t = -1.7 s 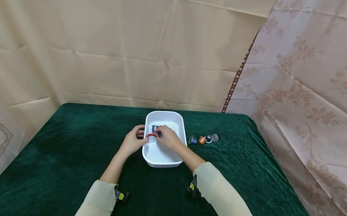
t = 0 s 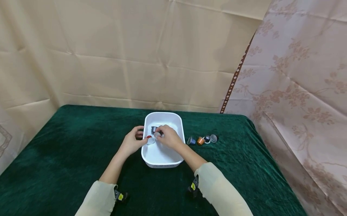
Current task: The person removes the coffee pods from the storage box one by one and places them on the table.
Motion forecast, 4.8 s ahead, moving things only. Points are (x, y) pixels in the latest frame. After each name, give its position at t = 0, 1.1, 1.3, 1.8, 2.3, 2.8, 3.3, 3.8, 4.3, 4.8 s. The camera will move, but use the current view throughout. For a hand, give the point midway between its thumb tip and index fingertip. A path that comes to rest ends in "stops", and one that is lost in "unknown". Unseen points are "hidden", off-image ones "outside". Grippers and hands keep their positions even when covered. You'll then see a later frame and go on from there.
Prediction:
dark coffee pod with silver lid: (158, 134) (163, 132) (164, 131) (168, 131) (174, 130) (180, 131) (186, 132) (190, 136) (192, 142) (194, 145)
right hand: (156, 135) (162, 132) (163, 132) (168, 131) (172, 131) (179, 131) (185, 132) (189, 136) (191, 142) (193, 145)

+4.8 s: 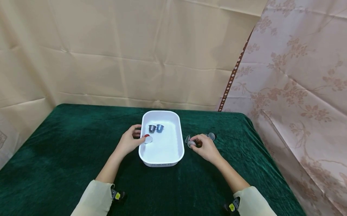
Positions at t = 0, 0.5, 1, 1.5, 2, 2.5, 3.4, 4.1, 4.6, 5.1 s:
right hand: (191, 144) (190, 147) (189, 148) (188, 148) (189, 145) (189, 140) (175, 135) (163, 135) (156, 136) (153, 134)

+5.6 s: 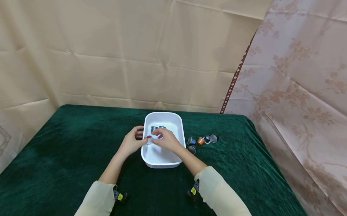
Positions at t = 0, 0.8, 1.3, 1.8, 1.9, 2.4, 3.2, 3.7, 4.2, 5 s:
red coffee pod with silver lid: (150, 140) (150, 140) (150, 140) (151, 139) (151, 139) (151, 138) (152, 139) (154, 139) (157, 138) (161, 136)
right hand: (152, 136) (151, 137) (150, 138) (149, 140) (149, 140) (148, 139) (151, 139) (153, 139) (156, 138) (161, 136)

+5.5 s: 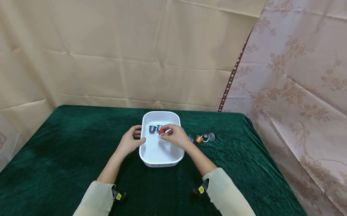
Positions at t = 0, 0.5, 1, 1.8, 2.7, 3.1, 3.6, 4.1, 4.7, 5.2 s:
red coffee pod with silver lid: (162, 133) (165, 133) (168, 132) (174, 132) (180, 132) (182, 132) (185, 133) (188, 134) (192, 136) (197, 138)
right hand: (161, 133) (165, 133) (168, 133) (174, 132) (180, 131) (182, 132) (185, 132) (188, 133) (192, 135) (197, 137)

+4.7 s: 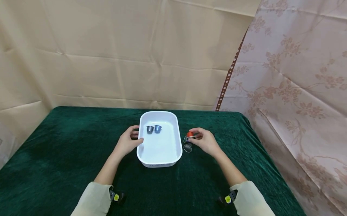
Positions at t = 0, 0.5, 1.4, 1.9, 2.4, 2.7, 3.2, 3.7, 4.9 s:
red coffee pod with silver lid: (190, 136) (194, 137) (199, 140) (200, 141) (201, 143) (201, 145) stops
right hand: (190, 135) (194, 137) (200, 139) (201, 141) (202, 142) (201, 144) (201, 145) (201, 145) (203, 142)

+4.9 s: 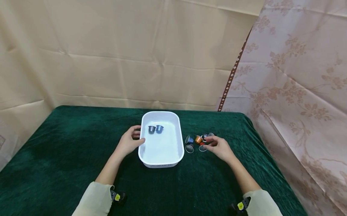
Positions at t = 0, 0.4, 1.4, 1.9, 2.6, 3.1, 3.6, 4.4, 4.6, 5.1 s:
right hand: (205, 142) (204, 136) (186, 130) (175, 129) (166, 128) (162, 128) (159, 128) stops

